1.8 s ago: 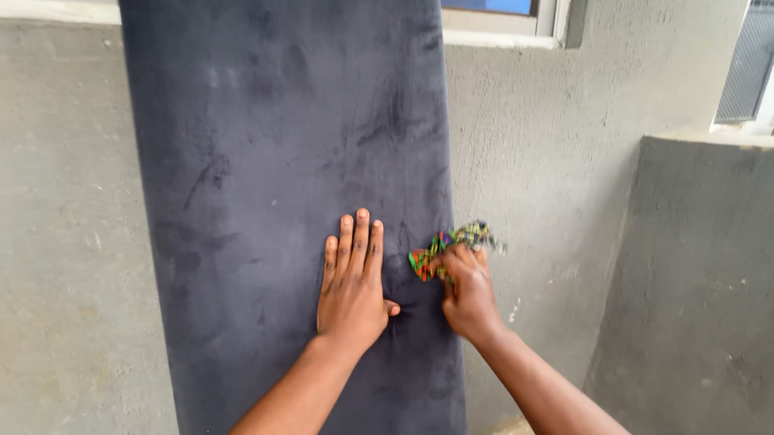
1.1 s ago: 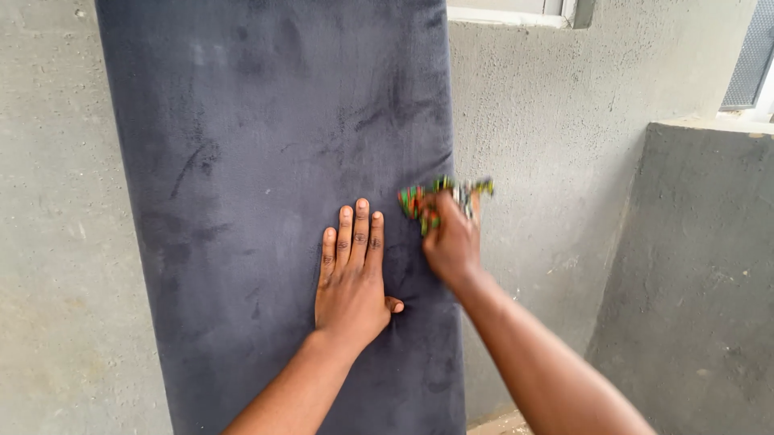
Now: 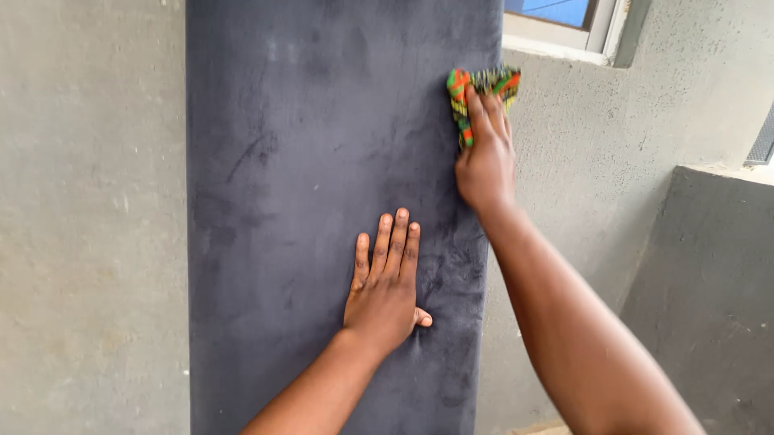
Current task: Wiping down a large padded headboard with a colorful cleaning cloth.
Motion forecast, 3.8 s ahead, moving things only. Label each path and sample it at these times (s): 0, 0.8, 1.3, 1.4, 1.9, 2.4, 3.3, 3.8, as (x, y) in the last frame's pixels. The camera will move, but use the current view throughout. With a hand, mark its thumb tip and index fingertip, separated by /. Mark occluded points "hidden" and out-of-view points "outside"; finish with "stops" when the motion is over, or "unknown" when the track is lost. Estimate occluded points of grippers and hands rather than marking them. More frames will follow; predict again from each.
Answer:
colorful patterned cleaning cloth: (479, 94) (472, 115) (449, 321) (466, 267) (331, 375) (274, 402) (150, 137) outside
left hand: (432, 323)/(409, 224) (405, 302)/(420, 233) (343, 367)/(358, 313) (331, 356)/(338, 298) (296, 359)/(234, 298) (236, 372)/(184, 325) (114, 426)/(173, 366) (96, 433)/(136, 361)
right hand: (481, 147)/(473, 88) (466, 168)/(459, 112) (469, 342)/(456, 313) (489, 289)/(476, 261) (385, 379)/(345, 382) (292, 425)/(273, 434) (195, 162)/(169, 163) outside

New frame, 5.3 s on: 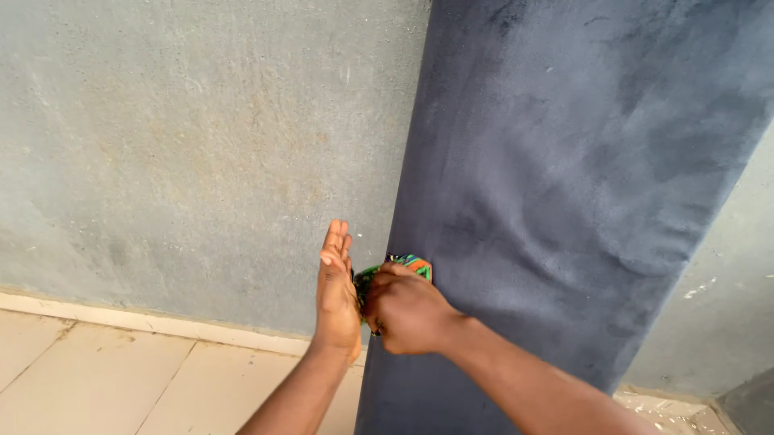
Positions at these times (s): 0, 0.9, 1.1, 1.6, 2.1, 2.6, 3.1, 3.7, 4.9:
colorful patterned cleaning cloth: (389, 278) (502, 142) (467, 235) (509, 68) (459, 263) (475, 333) (541, 297) (566, 318) (652, 281)
left hand: (322, 250)/(335, 220) (452, 248)/(419, 180) (447, 284)/(407, 182) (451, 294)/(407, 210) (412, 262)/(400, 189) (495, 293)/(475, 210) (515, 312)/(495, 227) (517, 315)/(486, 224) (542, 352)/(496, 248)
right hand: (390, 329)/(377, 320) (495, 195)/(484, 188) (445, 269)/(440, 263) (510, 114)/(487, 91) (470, 284)/(458, 286) (478, 363)/(465, 361) (529, 327)/(514, 317) (555, 345)/(545, 341) (652, 299)/(647, 287)

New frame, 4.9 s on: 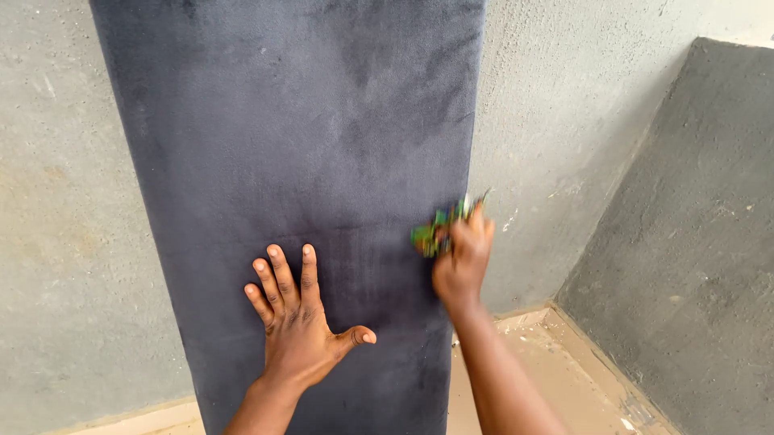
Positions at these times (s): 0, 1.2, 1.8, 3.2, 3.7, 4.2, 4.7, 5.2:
colorful patterned cleaning cloth: (445, 228) (420, 248) (407, 257) (258, 269) (197, 247) (223, 363) (169, 327) (155, 193)
left hand: (376, 335)/(301, 252) (381, 380)/(322, 273) (369, 379)/(320, 281) (165, 360)/(136, 331) (152, 387)/(182, 339) (101, 384)/(167, 333) (67, 404)/(127, 344) (91, 392)/(146, 354)
right hand: (451, 244)/(443, 235) (410, 280)/(408, 257) (404, 288)/(399, 257) (262, 310)/(234, 264) (224, 272)/(200, 248) (211, 414)/(205, 404) (163, 380)/(139, 364) (140, 247)/(149, 241)

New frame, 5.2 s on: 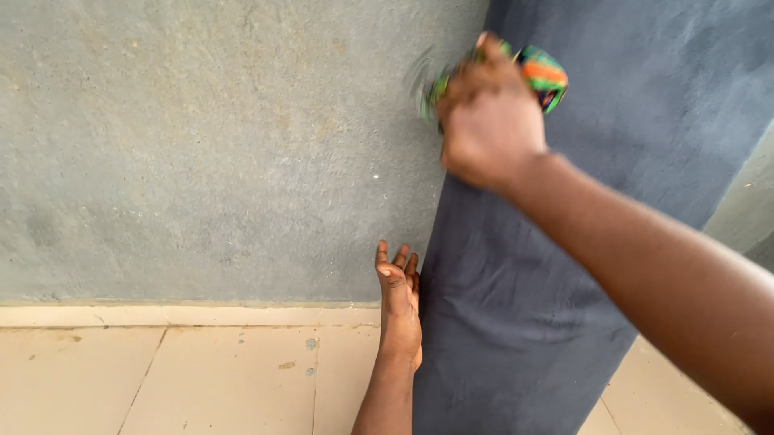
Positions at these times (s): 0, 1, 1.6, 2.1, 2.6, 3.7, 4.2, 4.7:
colorful patterned cleaning cloth: (502, 75) (444, 314) (449, 305) (523, 225) (598, 202) (707, 181) (696, 247) (630, 345)
left hand: (380, 259)/(380, 244) (309, 263)/(339, 227) (337, 260)/(367, 217) (398, 282)/(402, 217) (535, 328)/(496, 233) (621, 313)/(559, 238) (610, 304)/(584, 247) (577, 288)/(565, 240)
right hand: (462, 130)/(457, 128) (418, 351)/(421, 340) (422, 354)/(422, 339) (508, 250)/(505, 244) (589, 249)/(577, 247) (707, 222)/(706, 203) outside/(735, 250) (648, 368)/(634, 349)

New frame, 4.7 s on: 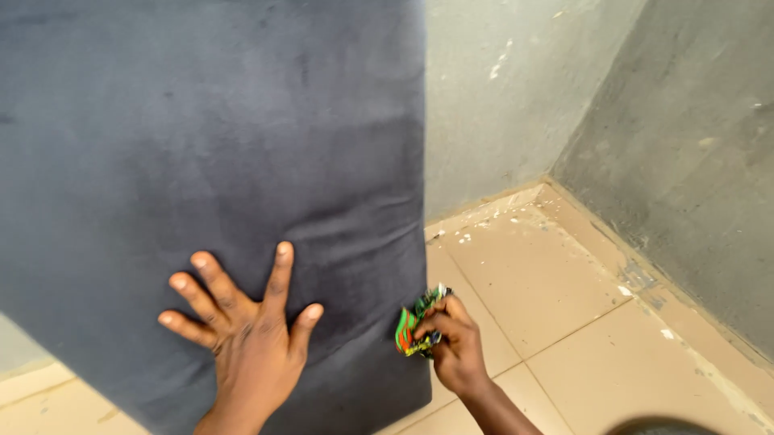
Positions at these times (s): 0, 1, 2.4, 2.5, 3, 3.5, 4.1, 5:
colorful patterned cleaning cloth: (421, 324) (452, 59) (427, 257) (392, 336) (290, 261) (313, 379) outside outside
left hand: (316, 304)/(284, 251) (492, 254)/(415, 133) outside/(341, 367) outside/(316, 368) outside/(219, 361) (279, 422)/(218, 326) (259, 427)/(187, 350) outside
right hand: (443, 344)/(423, 329) (434, 116)/(441, 30) (426, 312)/(420, 263) (389, 375)/(375, 339) (318, 330)/(269, 291) (368, 397)/(308, 388) outside outside

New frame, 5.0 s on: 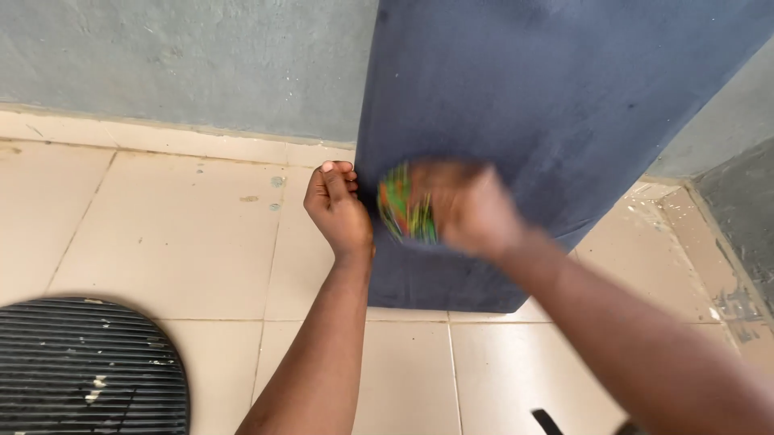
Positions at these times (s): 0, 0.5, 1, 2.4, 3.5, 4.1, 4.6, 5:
colorful patterned cleaning cloth: (411, 203) (392, 151) (385, 56) (488, 172) (530, 230) (540, 256) (579, 211) (494, 297)
left hand: (329, 159)/(352, 167) (300, 177)/(314, 179) (266, 154)/(311, 140) (470, 184)/(402, 127) (488, 245)/(453, 159) (495, 249)/(449, 160) (497, 260)/(460, 167) (465, 260)/(442, 184)
right hand: (442, 190)/(410, 191) (349, 200)/(357, 187) (381, 75)/(366, 47) (472, 208)/(464, 189) (526, 259)/(514, 239) (523, 289)/(540, 245) (569, 215)/(589, 210) (502, 282)/(500, 287)

